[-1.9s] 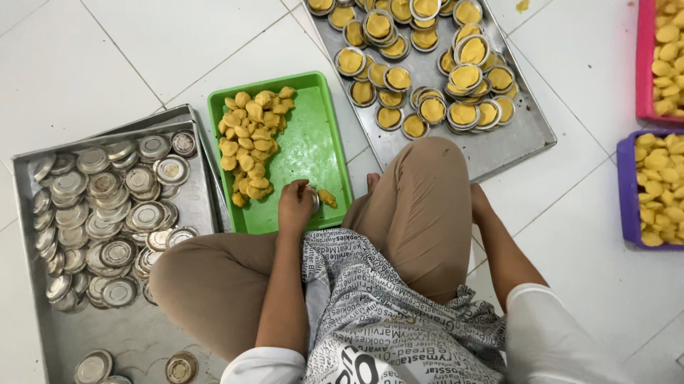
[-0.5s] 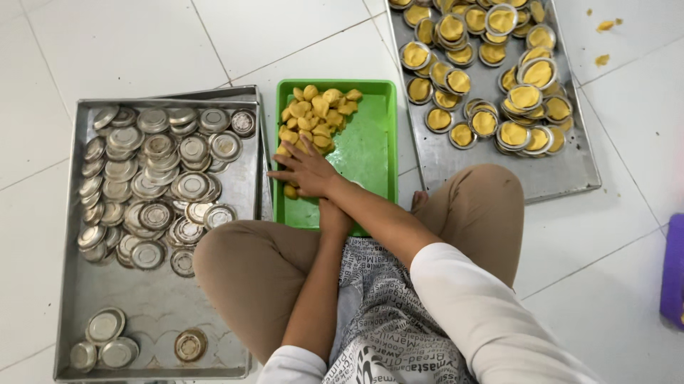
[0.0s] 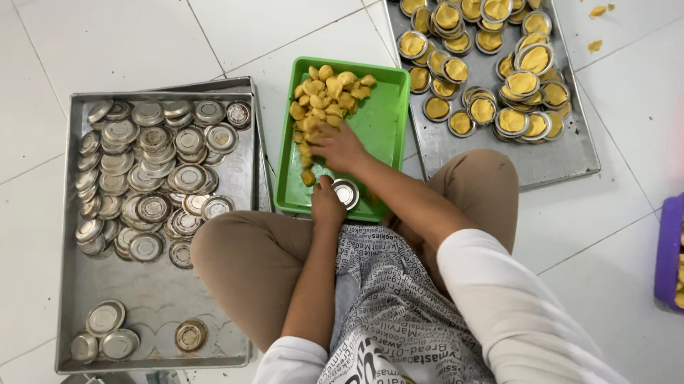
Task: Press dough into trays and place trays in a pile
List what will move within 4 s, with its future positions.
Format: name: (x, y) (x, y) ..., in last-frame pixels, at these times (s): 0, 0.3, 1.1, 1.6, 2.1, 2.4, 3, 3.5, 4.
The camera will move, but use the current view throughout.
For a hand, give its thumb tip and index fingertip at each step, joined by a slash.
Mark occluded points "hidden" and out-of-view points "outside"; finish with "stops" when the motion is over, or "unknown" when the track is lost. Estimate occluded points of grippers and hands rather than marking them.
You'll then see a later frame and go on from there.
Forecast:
round metal mold: (344, 194) (344, 194) (338, 164) (347, 174) hidden hidden hidden hidden hidden
round metal mold: hidden hidden (347, 202) (347, 202) (347, 202) (341, 181) (345, 175) (348, 176) hidden
yellow dough piece: hidden hidden (338, 168) (349, 178) hidden hidden hidden hidden hidden
yellow dough piece: hidden hidden hidden hidden hidden (358, 166) (343, 170) (349, 174) hidden
left hand: (335, 201)/(330, 184) (333, 190)/(331, 183) (341, 175)/(329, 171) (342, 170)/(345, 163) (332, 189)/(331, 185) (338, 176)/(331, 181) (345, 166)/(330, 161) (343, 170)/(341, 159) (331, 192)/(334, 182)
right hand: (321, 156)/(310, 151) (377, 152)/(373, 142) (338, 174)/(344, 155) (340, 167)/(346, 173) (390, 168)/(384, 158) (356, 183)/(362, 165) (345, 162)/(340, 162) (342, 160)/(348, 172) (359, 150)/(357, 126)

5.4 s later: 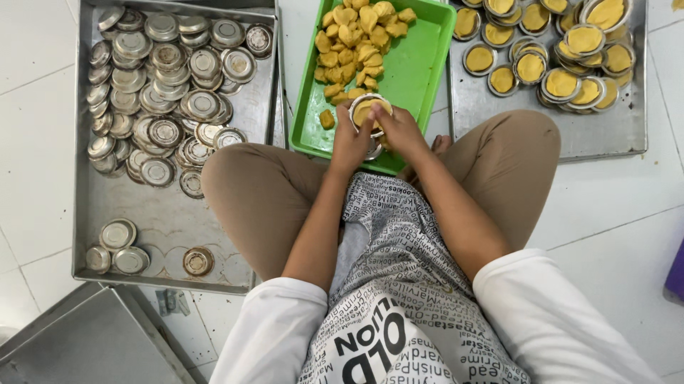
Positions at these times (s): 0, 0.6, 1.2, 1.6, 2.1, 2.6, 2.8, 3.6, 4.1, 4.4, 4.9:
round metal mold: (370, 113) (501, 49) (501, 49) (501, 49) (501, 49) (501, 49) (501, 49) (501, 49) (501, 49) hidden hidden
round metal mold: (372, 149) (372, 149) (368, 112) (374, 112) (378, 115) (478, 30) hidden hidden hidden hidden hidden
round metal mold: hidden hidden (369, 144) (369, 144) (369, 144) (369, 144) (367, 141) (370, 117) (440, 60) (521, 28) (521, 28)
yellow dough piece: (368, 112) (501, 49) (501, 49) (501, 49) (501, 49) (501, 49) (501, 49) (501, 49) (501, 49) hidden hidden
yellow dough piece: hidden (418, 98) (376, 112) (374, 111) (373, 114) (479, 30) hidden hidden hidden hidden hidden
yellow dough piece: hidden hidden hidden hidden hidden (431, 95) (386, 123) (372, 116) (440, 60) (521, 28) (521, 28)
yellow dough piece: hidden hidden hidden hidden hidden hidden hidden hidden (437, 92) (407, 89) (374, 112)
left hand: (374, 114)/(360, 102) (356, 132)/(358, 126) (358, 116)/(358, 120) (366, 112)/(366, 105) (380, 114)/(370, 91) (361, 122)/(362, 123) (356, 133)/(356, 127) (362, 104)/(371, 99) (373, 115)/(373, 112) (355, 134)/(351, 130) (347, 129)/(344, 124)
right hand: (373, 105)/(375, 122) (414, 92)/(436, 84) (373, 124)/(377, 105) (373, 106)/(375, 116) (376, 99)/(375, 102) (445, 62)/(430, 70) (386, 132)/(382, 116) (367, 108)/(368, 107) (463, 60)/(450, 65) (402, 101)/(412, 86) (376, 112)/(380, 106)

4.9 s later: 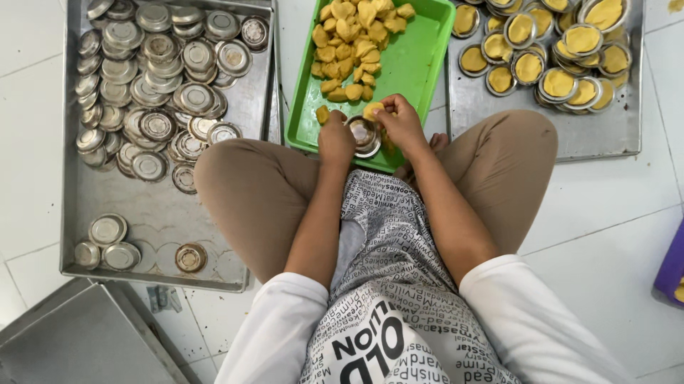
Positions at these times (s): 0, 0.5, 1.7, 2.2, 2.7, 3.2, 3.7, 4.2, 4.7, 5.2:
round metal mold: (361, 133) (361, 137) (522, 44) (522, 44) (522, 44) (522, 44) (522, 44) (522, 44) hidden hidden
round metal mold: hidden hidden (364, 143) (361, 110) (371, 113) hidden hidden hidden hidden hidden
round metal mold: hidden hidden hidden (368, 143) (368, 143) (368, 143) (358, 104) (371, 117) (511, 29) (511, 29)
yellow dough piece: (373, 111) (370, 117) (522, 44) (522, 44) (522, 44) (522, 44) (522, 44) (522, 44) hidden hidden
yellow dough piece: hidden hidden (423, 93) (365, 113) (373, 112) hidden hidden hidden hidden hidden
yellow dough piece: hidden hidden hidden hidden hidden (366, 116) (364, 110) (371, 117) (511, 28) (511, 28)
left hand: (345, 127)/(342, 122) (348, 129)/(344, 129) (349, 135)/(355, 125) (360, 108)/(350, 109) (367, 107)/(367, 88) (350, 134)/(351, 127) (357, 105)/(346, 106) (374, 113)/(369, 97) (350, 131)/(355, 124) (349, 135)/(346, 132)
right hand: (375, 110)/(379, 105) (376, 114)/(378, 112) (421, 98)/(438, 83) (360, 120)/(366, 102) (390, 96)/(379, 117) (366, 116)/(375, 110) (357, 116)/(366, 107) (380, 97)/(371, 113) (387, 65)/(392, 77) (325, 114)/(343, 105)

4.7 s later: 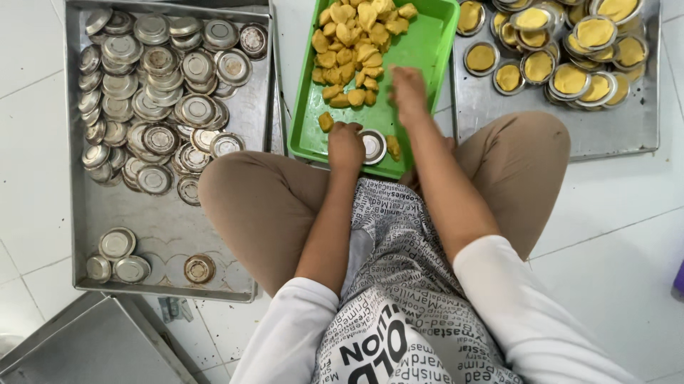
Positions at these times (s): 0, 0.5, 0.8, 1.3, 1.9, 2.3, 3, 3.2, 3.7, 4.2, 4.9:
round metal mold: (371, 146) (371, 146) (371, 146) (368, 116) (379, 121) (371, 122) hidden hidden hidden hidden hidden
round metal mold: hidden hidden hidden (376, 151) (376, 151) (376, 151) (376, 151) (374, 139) (375, 115) (375, 137) outside
yellow dough piece: hidden (334, 104) (332, 103) (383, 87) (378, 119) (369, 118) hidden hidden hidden hidden hidden
yellow dough piece: hidden hidden hidden hidden hidden hidden (415, 106) (395, 104) (374, 109) (378, 135) outside
left hand: (355, 135)/(360, 127) (355, 137)/(352, 135) (354, 136)/(350, 137) (357, 116)/(353, 120) (373, 116)/(371, 106) (362, 112)/(360, 107) (353, 140)/(362, 131) (355, 134)/(354, 133) (363, 107)/(374, 104) (374, 123)/(374, 118) (365, 134)/(369, 126)
right hand: (392, 66)/(397, 79) (329, 118)/(348, 108) (326, 115)/(330, 87) (377, 93)/(383, 80) (378, 110)/(378, 117) (372, 115)/(370, 119) (415, 98)/(425, 88) (394, 105)/(404, 94) (377, 106)/(374, 105) (376, 120)/(374, 126) (401, 130)/(405, 104)

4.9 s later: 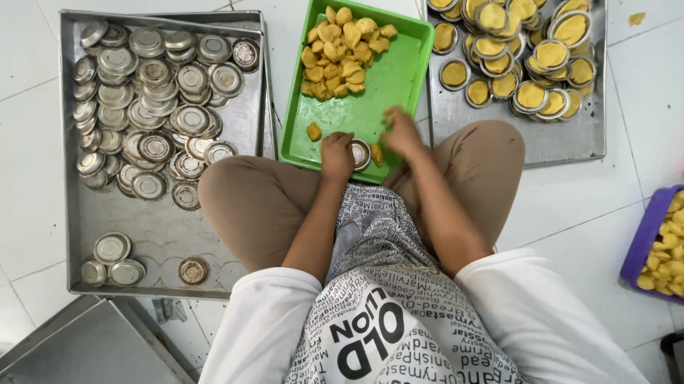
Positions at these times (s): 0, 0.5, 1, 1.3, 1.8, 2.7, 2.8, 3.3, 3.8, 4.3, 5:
round metal mold: (358, 155) (353, 141) (352, 134) (354, 126) hidden hidden hidden hidden hidden hidden hidden
round metal mold: hidden (359, 153) (359, 153) (359, 153) (359, 153) (354, 127) (358, 128) (428, 48) hidden hidden hidden
round metal mold: hidden hidden hidden hidden hidden (358, 150) (358, 150) (358, 150) (358, 150) (356, 113) (355, 119)
yellow dough piece: hidden (373, 122) (355, 138) (355, 126) hidden hidden hidden hidden hidden hidden hidden
yellow dough piece: hidden hidden hidden hidden (393, 97) (354, 127) (357, 128) (428, 48) hidden hidden hidden
yellow dough piece: hidden hidden hidden hidden hidden hidden hidden hidden (355, 80) (388, 91) (356, 118)
left hand: (348, 143)/(352, 135) (341, 138)/(337, 138) (350, 124)/(351, 121) (359, 126)/(350, 111) (349, 141)/(350, 135) (350, 123)/(348, 118) (346, 119)/(353, 115) (345, 119)/(350, 113) (344, 136)/(349, 129) (348, 116)/(344, 120) (357, 110)/(358, 100)
right hand: (380, 140)/(384, 117) (370, 125)/(379, 113) (351, 126)/(351, 130) (363, 106)/(353, 127) (391, 100)/(405, 87) (355, 120)/(357, 126) (351, 124)/(353, 118) (435, 66)/(417, 65) (348, 89)/(356, 71) (395, 101)/(390, 78) (362, 112)/(367, 121)

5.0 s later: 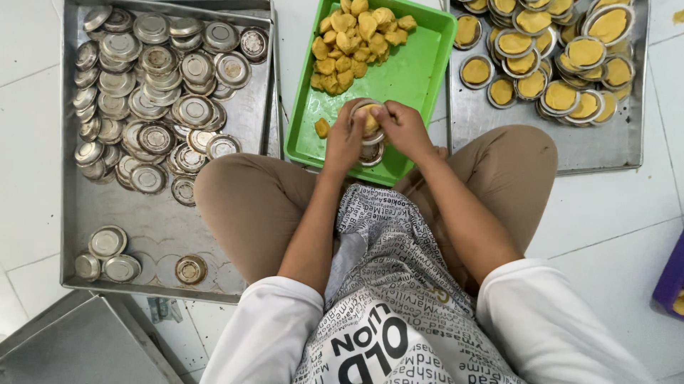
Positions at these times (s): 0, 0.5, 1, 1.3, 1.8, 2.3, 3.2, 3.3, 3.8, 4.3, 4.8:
round metal mold: (367, 121) (469, 53) (541, 25) (541, 25) (541, 25) hidden hidden hidden hidden hidden hidden
round metal mold: (370, 154) (370, 154) (369, 146) (371, 111) (360, 116) (370, 122) hidden hidden hidden hidden hidden
round metal mold: hidden hidden hidden (369, 153) (369, 153) (369, 153) (370, 137) (362, 122) (367, 120) (368, 119) (503, 23)
yellow dough piece: (368, 119) (469, 52) (541, 25) (541, 25) (541, 25) hidden hidden hidden hidden hidden hidden
yellow dough piece: hidden (446, 97) (404, 105) (389, 111) (362, 115) (372, 121) hidden hidden hidden hidden hidden
yellow dough piece: hidden hidden hidden hidden hidden hidden (401, 96) (386, 104) (367, 120) (368, 118) (502, 22)
left hand: (369, 111)/(370, 100) (374, 124)/(375, 123) (354, 140)/(351, 135) (359, 115)/(359, 115) (355, 110)/(353, 108) (358, 106)/(364, 96) (356, 132)/(351, 129) (357, 124)/(351, 126) (358, 111)/(353, 104) (358, 114)/(359, 96) (361, 140)/(370, 129)
right hand: (374, 113)/(379, 123) (478, 56)/(459, 62) (406, 110)/(407, 79) (387, 122)/(388, 96) (384, 112)/(378, 102) (364, 114)/(366, 123) (393, 103)/(406, 81) (374, 115)/(395, 100) (372, 113)/(368, 110) (369, 113)/(372, 114) (487, 54)/(469, 59)

